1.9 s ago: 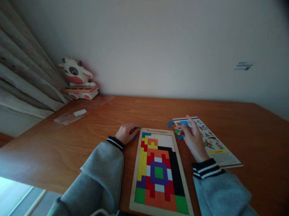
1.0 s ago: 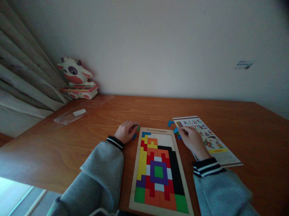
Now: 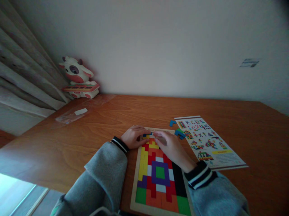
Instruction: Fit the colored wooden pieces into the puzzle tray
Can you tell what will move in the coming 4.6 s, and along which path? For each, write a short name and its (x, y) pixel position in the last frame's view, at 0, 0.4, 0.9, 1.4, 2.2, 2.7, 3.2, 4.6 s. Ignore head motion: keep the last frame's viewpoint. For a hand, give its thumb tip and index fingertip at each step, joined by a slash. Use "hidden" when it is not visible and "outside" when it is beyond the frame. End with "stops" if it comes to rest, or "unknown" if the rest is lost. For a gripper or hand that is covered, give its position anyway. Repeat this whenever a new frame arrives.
left hand: (148, 140)/(152, 133) (149, 141)/(152, 135) (149, 134)/(151, 134) (145, 127)/(145, 126) (145, 127)/(146, 127) (149, 140)/(154, 138) (142, 157)/(155, 159) (139, 122)/(141, 120)
right hand: (155, 139)/(153, 134) (155, 137)/(153, 135) (153, 146)/(153, 133) (157, 159)/(156, 137) (153, 153)/(153, 138) (156, 157)/(156, 138) (158, 149)/(156, 139) (163, 137)/(159, 133)

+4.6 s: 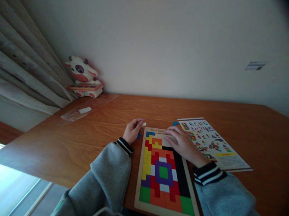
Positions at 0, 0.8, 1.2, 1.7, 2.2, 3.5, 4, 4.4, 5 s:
blue L-shaped wooden piece: (150, 134) (147, 131) (147, 122) (144, 119) (144, 118) (143, 120) (145, 121) (145, 132) (148, 131)
small white wooden piece: (144, 124) (145, 126) (149, 128) (147, 124) (147, 124) (146, 124) (147, 126) (149, 127) hidden
yellow zigzag wooden piece: (149, 139) (149, 139) (149, 139) (149, 138) (149, 137) (187, 127) (191, 134) stops
left hand: (144, 121)/(145, 120) (145, 124)/(147, 123) (148, 125)/(149, 126) (145, 122)/(147, 123) (145, 122)/(147, 123) (146, 122)/(145, 119) (147, 124)/(145, 119) (148, 124)/(148, 125) (149, 126)/(148, 124)
right hand: (167, 136)/(163, 133) (155, 132)/(153, 134) (154, 127)/(153, 129) (149, 141)/(152, 134) (149, 141)/(151, 134) (190, 124)/(189, 122) (190, 129)/(189, 128) (182, 133)/(183, 131) (182, 130)/(185, 127)

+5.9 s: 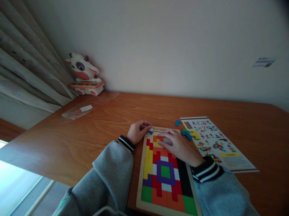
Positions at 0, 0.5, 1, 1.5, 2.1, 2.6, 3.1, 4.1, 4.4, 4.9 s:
orange U-shaped wooden piece: (158, 139) (161, 136) (169, 135) (168, 135) (168, 135) (168, 135) (167, 135) (170, 140) (169, 141) (171, 141)
yellow T-shaped wooden piece: (158, 144) (165, 136) (168, 139) (168, 139) (168, 139) (168, 139) (170, 140) (172, 146) stops
black wooden bar piece: (170, 147) (170, 147) (170, 147) (168, 144) (156, 145) (160, 145) stops
right hand: (159, 142)/(158, 137) (165, 136)/(163, 133) (170, 141)/(169, 132) (166, 139)/(167, 127) (157, 141)/(158, 128) (171, 134)/(170, 128) (171, 135)/(172, 127) (173, 136)/(173, 128) (173, 137)/(173, 127) (191, 129)/(190, 126)

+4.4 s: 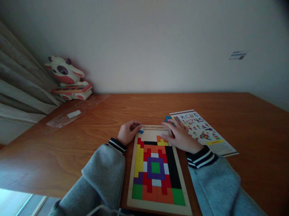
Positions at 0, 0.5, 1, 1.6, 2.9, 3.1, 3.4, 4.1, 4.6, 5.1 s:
blue Z-shaped wooden piece: (174, 128) (174, 128) hidden hidden hidden hidden hidden hidden (173, 130) (164, 129)
blue L-shaped wooden piece: (141, 132) (141, 132) (141, 132) (141, 132) (141, 132) (141, 132) (141, 132) (143, 128) (144, 129) (144, 126)
orange U-shaped wooden piece: (159, 138) (162, 138) (161, 137) (165, 138) (166, 143) (166, 143) (168, 141) stops
right hand: (163, 134)/(163, 124) (179, 123)/(178, 120) (160, 138)/(161, 131) (166, 132)/(166, 133) (160, 137)/(161, 134) (162, 137)/(163, 136) (173, 124)/(172, 125) (175, 127)/(175, 123) (172, 122)/(171, 122) (165, 126)/(164, 124)

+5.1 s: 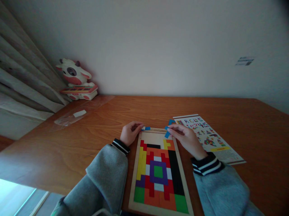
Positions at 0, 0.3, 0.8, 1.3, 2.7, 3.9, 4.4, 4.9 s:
blue Z-shaped wooden piece: (168, 132) (162, 140) (161, 143) (160, 144) (161, 141) (162, 144) stops
green square wooden piece: (178, 129) (178, 129) (178, 129) (178, 129) (178, 129) (177, 127) (171, 129) (168, 136)
right hand: (169, 130)/(167, 127) (162, 136)/(159, 136) (161, 140)/(159, 138) (162, 140)/(161, 137) (160, 145)/(161, 139) (178, 128)/(180, 125) (173, 130)/(172, 128) (169, 135)/(166, 134)

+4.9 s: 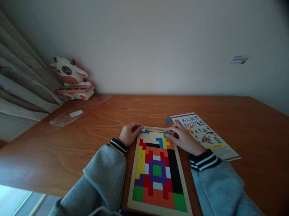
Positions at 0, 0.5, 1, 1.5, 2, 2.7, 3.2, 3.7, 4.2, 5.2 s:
blue L-shaped wooden piece: (146, 131) (146, 132) (154, 135) (154, 134) (147, 140) (150, 143) (148, 141) stops
small white wooden piece: (143, 130) (143, 130) (149, 134) hidden hidden hidden hidden (130, 122) (136, 130) hidden
yellow zigzag wooden piece: (186, 132) (186, 132) (186, 132) (186, 132) (186, 132) (186, 132) (186, 132) (185, 129) (190, 134) (189, 137)
left hand: (143, 127)/(143, 127) (143, 128)/(143, 127) (148, 132)/(149, 130) (146, 130)/(146, 127) (146, 131)/(147, 129) (151, 141)/(154, 139) (147, 131)/(147, 129) (131, 124)/(132, 122) (136, 130)/(138, 128) (147, 147)/(153, 141)
right hand: (167, 134)/(165, 132) (166, 134)/(166, 131) (155, 137)/(154, 135) (160, 134)/(157, 134) (152, 140)/(151, 141) (169, 128)/(166, 128) (186, 119)/(183, 117) (180, 129)/(182, 126) (185, 136)/(184, 129) (187, 135)/(187, 132)

